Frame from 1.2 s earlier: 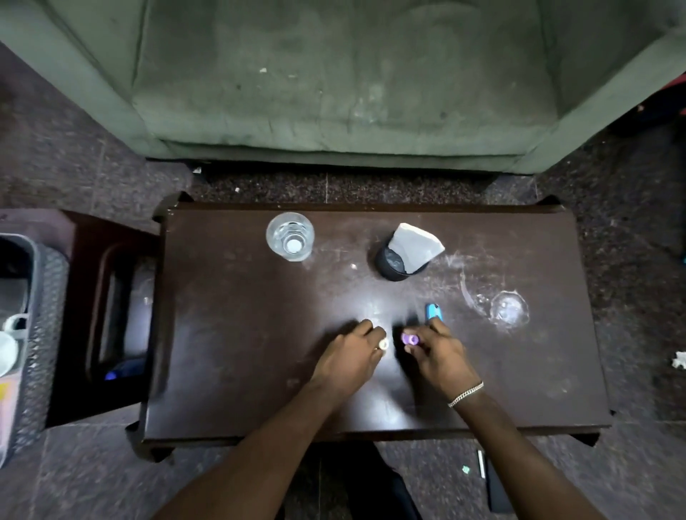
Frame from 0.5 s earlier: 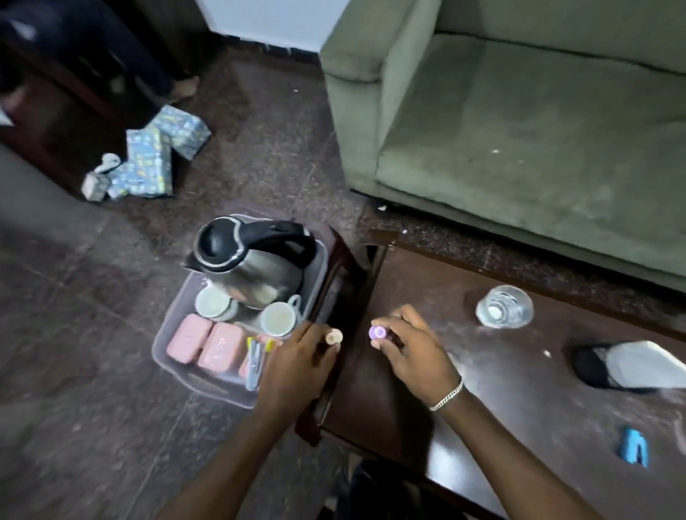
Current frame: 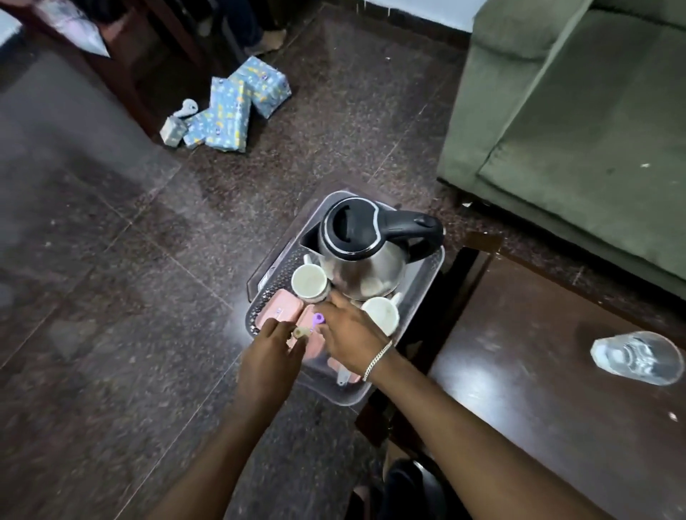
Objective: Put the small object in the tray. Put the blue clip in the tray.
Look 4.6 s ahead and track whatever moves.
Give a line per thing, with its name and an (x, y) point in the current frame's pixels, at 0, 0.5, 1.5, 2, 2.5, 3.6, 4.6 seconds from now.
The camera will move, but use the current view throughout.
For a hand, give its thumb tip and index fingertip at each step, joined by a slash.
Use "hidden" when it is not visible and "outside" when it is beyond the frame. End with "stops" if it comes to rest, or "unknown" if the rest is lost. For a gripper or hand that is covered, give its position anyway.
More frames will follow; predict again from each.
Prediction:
blue clip: hidden hidden hidden outside outside (313, 317) (276, 316)
left hand: (303, 343)/(298, 330) (305, 350)/(290, 327) outside outside outside (313, 331)/(308, 310) (289, 324)/(280, 303)
right hand: (325, 326)/(313, 307) (326, 331)/(311, 301) outside outside outside (328, 326)/(317, 297) (302, 319)/(294, 296)

